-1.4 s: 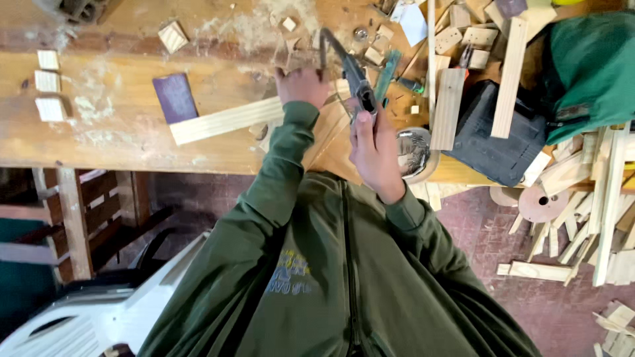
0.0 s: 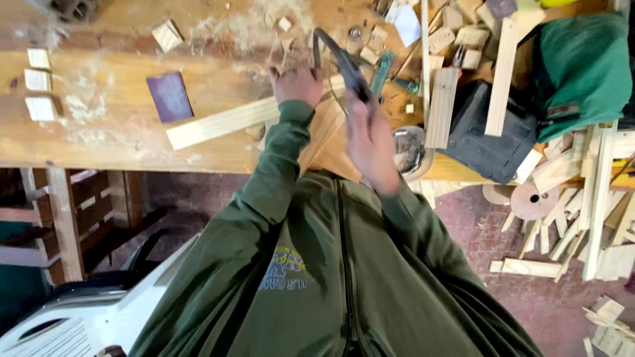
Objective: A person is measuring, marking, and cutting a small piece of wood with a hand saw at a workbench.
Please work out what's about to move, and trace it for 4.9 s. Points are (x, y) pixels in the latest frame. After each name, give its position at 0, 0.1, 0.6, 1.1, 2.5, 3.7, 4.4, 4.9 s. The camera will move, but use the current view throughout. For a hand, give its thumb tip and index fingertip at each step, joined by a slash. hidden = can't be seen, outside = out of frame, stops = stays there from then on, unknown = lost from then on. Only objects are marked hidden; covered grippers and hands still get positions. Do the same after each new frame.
hacksaw with dark metal frame: (347, 71) (346, 70) (359, 65) (356, 73) (349, 57) (343, 73) (354, 67) (353, 69)
right hand: (357, 103)/(343, 100) (357, 107)/(340, 97) (379, 89)/(351, 86) (376, 108)/(352, 105) (363, 82)/(343, 85) (356, 105)/(341, 109) (383, 104)/(359, 107) (376, 98)/(349, 98)

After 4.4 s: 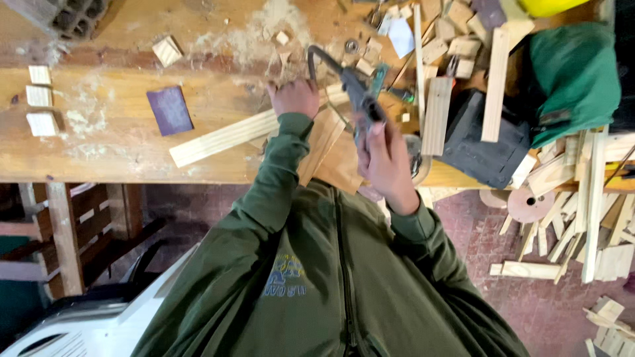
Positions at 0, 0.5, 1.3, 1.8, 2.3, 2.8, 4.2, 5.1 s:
hacksaw with dark metal frame: (352, 88) (347, 88) (341, 84) (386, 85) (396, 92) (385, 80) (374, 85) (374, 85)
long pale wooden strip: (246, 130) (248, 138) (244, 132) (246, 132) (255, 134) (270, 134) (381, 81) (426, 70)
left hand: (307, 77)/(306, 94) (311, 83)/(305, 101) (306, 81)/(304, 102) (308, 76)/(299, 75) (308, 76)/(306, 98) (319, 116)/(313, 98) (313, 157)/(310, 136) (258, 147)/(247, 127)
right hand: (381, 122)/(358, 124) (374, 116)/(348, 116) (362, 113)/(343, 115) (422, 139)/(409, 132) (456, 134)/(438, 123) (431, 120)/(437, 132) (446, 123)/(439, 125) (374, 133)/(373, 141)

